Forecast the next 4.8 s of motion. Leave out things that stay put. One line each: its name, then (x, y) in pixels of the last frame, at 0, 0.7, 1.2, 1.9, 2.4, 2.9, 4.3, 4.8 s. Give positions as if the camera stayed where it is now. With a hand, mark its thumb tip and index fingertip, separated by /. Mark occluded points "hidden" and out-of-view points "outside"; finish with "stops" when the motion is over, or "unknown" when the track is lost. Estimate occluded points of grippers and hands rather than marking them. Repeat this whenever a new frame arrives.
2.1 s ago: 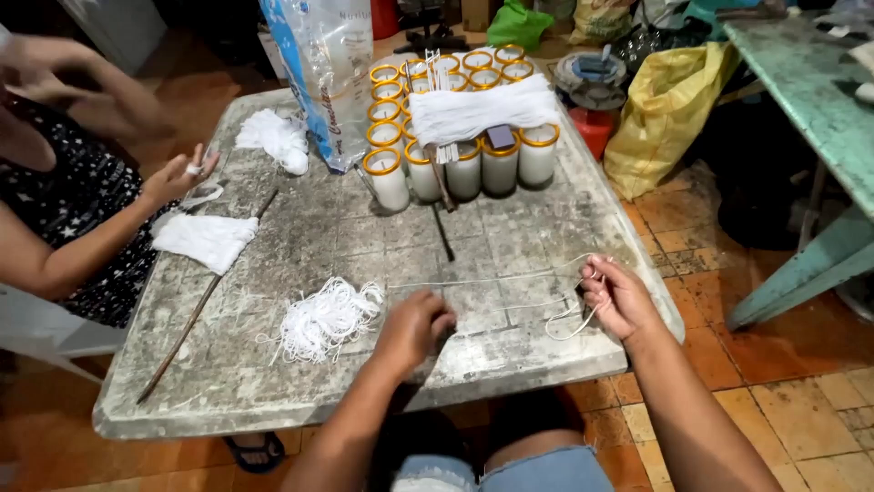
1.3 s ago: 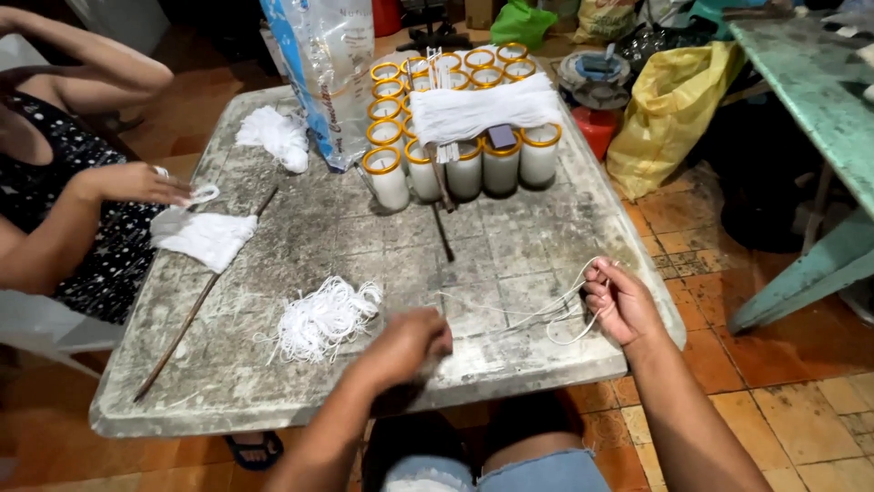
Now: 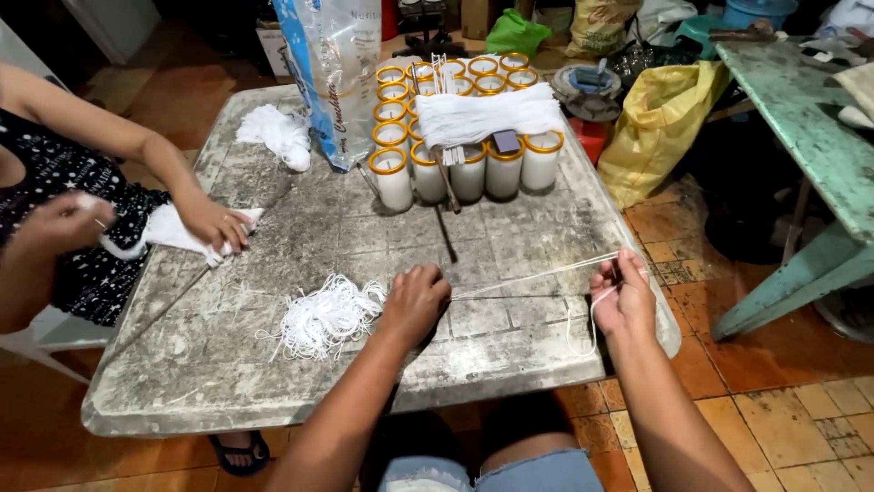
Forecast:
bunch of white wick strings: (590, 273) (523, 316) (507, 317) (505, 310) (503, 324) (554, 322) (444, 270) (441, 276)
left hand: (448, 301)/(439, 300) (502, 309)/(503, 306) (487, 303)/(485, 298) (494, 312)/(491, 311) (495, 309)/(496, 308) (490, 343)/(489, 346) (430, 262)/(432, 267) (435, 269)/(437, 282)
right hand: (621, 251)/(625, 253) (506, 300)/(504, 299) (497, 309)/(493, 304) (506, 314)/(503, 301) (493, 362)/(502, 385) (623, 253)/(582, 232) (445, 276)/(444, 261) (439, 269)/(440, 270)

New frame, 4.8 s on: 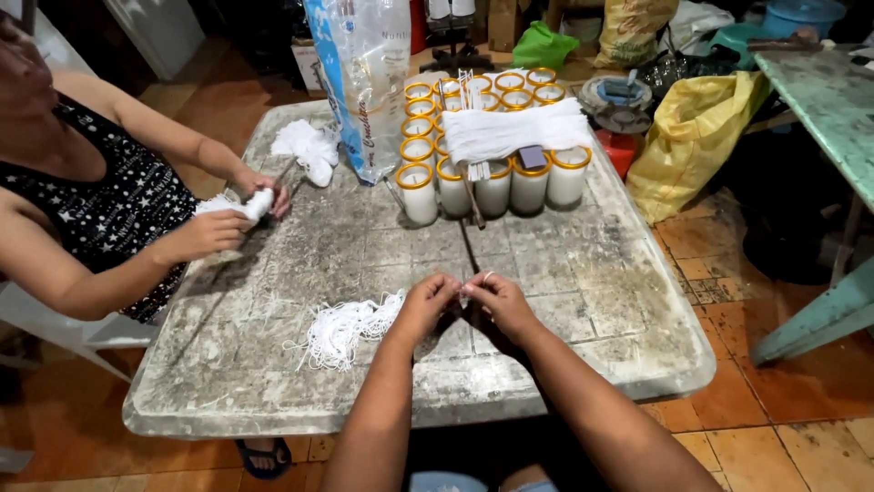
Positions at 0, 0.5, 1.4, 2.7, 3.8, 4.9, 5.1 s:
bunch of white wick strings: (466, 291) (472, 298) (618, 298) (618, 299) (699, 314) (523, 432) (513, 409)
left hand: (460, 284)/(461, 297) (466, 289)/(463, 306) (395, 274)/(386, 275) (456, 314)/(450, 316) (435, 378)/(424, 383) (524, 429)/(531, 427) (490, 387)/(487, 387)
right hand: (464, 284)/(465, 285) (465, 301)/(464, 291) (616, 269)/(620, 273) (622, 272)/(615, 265) (645, 310)/(667, 271) (502, 409)/(489, 410) (502, 393)/(506, 392)

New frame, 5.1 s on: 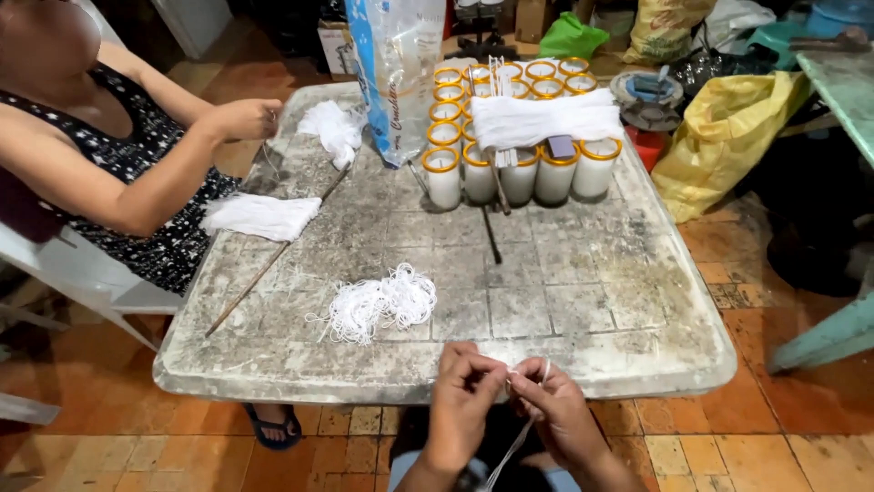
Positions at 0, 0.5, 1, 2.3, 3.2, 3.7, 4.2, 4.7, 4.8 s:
bunch of white wick strings: (526, 396) (529, 379) (527, 383) (539, 372) (611, 342) (617, 337) (625, 339) stops
left hand: (504, 372)/(502, 372) (508, 382)/(506, 386) (513, 376)/(510, 377) (445, 294)/(448, 303) (406, 286)/(395, 297) (576, 326)/(570, 316) (525, 360)/(516, 352) (503, 296)/(493, 296) (507, 291)/(498, 289)
right hand: (515, 380)/(518, 379) (517, 377)/(525, 369) (559, 363)/(558, 399) (523, 339)/(515, 302) (648, 286)/(637, 278) (653, 288)/(639, 281) (669, 297)/(663, 295) stops

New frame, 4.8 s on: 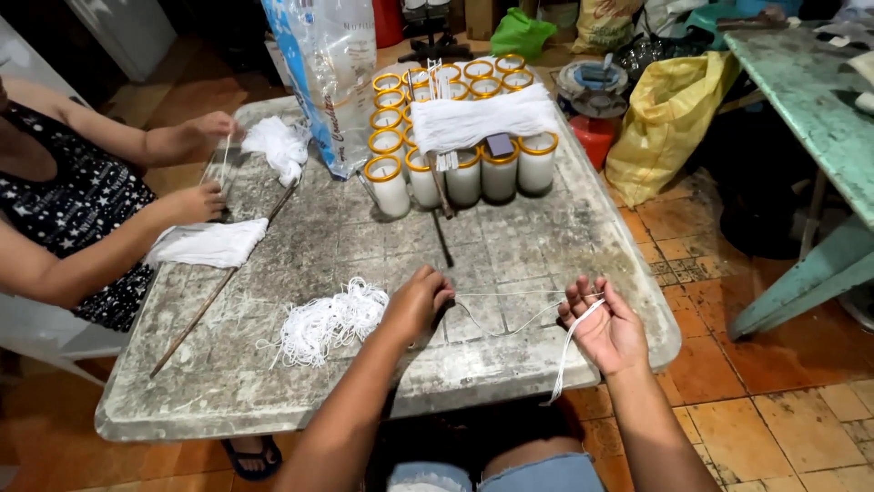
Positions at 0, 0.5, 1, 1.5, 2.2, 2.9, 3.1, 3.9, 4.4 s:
bunch of white wick strings: (574, 325) (608, 343) (612, 349) (536, 362) (516, 365) (517, 370) (519, 382) (680, 347) (507, 368)
left hand: (456, 295)/(447, 294) (457, 303)/(445, 300) (486, 296)/(496, 299) (500, 362)/(497, 368) (480, 362)/(480, 356) (489, 372)/(485, 373) (492, 376)/(492, 370) (376, 352)/(375, 360) (483, 379)/(474, 374)
right hand: (606, 285)/(600, 279) (628, 290)/(625, 292) (562, 334)/(570, 330) (507, 363)/(501, 360) (499, 367)/(495, 368) (506, 364)/(503, 374) (532, 353)/(507, 330) (645, 328)/(674, 284) (489, 379)/(479, 349)

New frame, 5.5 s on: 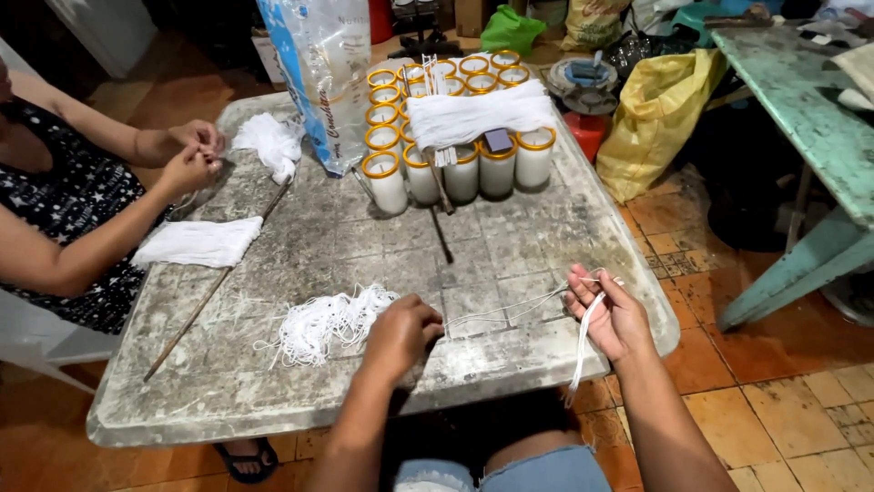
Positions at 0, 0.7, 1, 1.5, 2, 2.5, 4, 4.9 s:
bunch of white wick strings: (586, 317) (587, 321) (622, 329) (534, 343) (521, 363) (525, 350) (610, 356) (491, 370)
left hand: (443, 333)/(441, 329) (464, 326)/(454, 327) (454, 328)/(444, 326) (516, 331)/(524, 312) (511, 353)/(510, 350) (491, 343)/(489, 337) (414, 351)/(420, 346) (384, 364)/(400, 358)
right hand: (602, 273)/(596, 273) (603, 275)/(599, 277) (638, 281)/(638, 281) (510, 339)/(497, 331) (512, 339)/(512, 350) (507, 347)/(506, 345) (688, 287)/(700, 247) (462, 391)/(456, 391)

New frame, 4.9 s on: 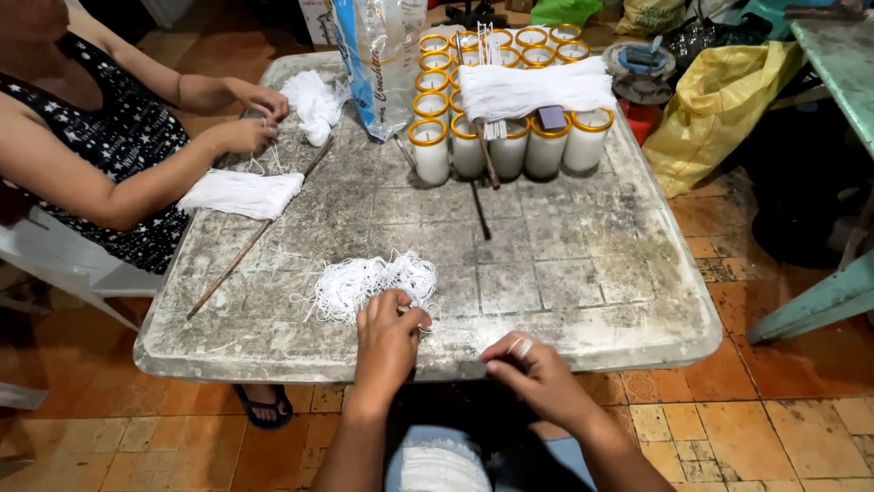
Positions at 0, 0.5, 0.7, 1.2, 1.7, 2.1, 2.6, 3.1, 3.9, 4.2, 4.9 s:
bunch of white wick strings: (520, 347) (487, 380) (496, 367) (523, 343) (542, 345) (620, 318) (622, 321) (628, 323) (625, 323) (647, 323) (592, 307)
left hand: (413, 330)/(428, 326) (426, 320)/(441, 298) (438, 309)/(435, 290) (491, 313)/(490, 320) (481, 309)/(471, 329) (392, 273)/(386, 260) (553, 371)/(561, 368) (498, 357)/(488, 353) (488, 280)/(479, 275) (470, 279)/(460, 277) (554, 304)/(554, 298)
right hand: (489, 365)/(483, 364) (461, 404)/(453, 401) (467, 390)/(458, 383) (500, 325)/(493, 319) (556, 313)/(555, 324) (635, 270)/(627, 285) (640, 266)/(634, 284) (659, 268)/(652, 281) (652, 271)/(644, 272) (662, 281)/(662, 280) (554, 301)/(554, 297)

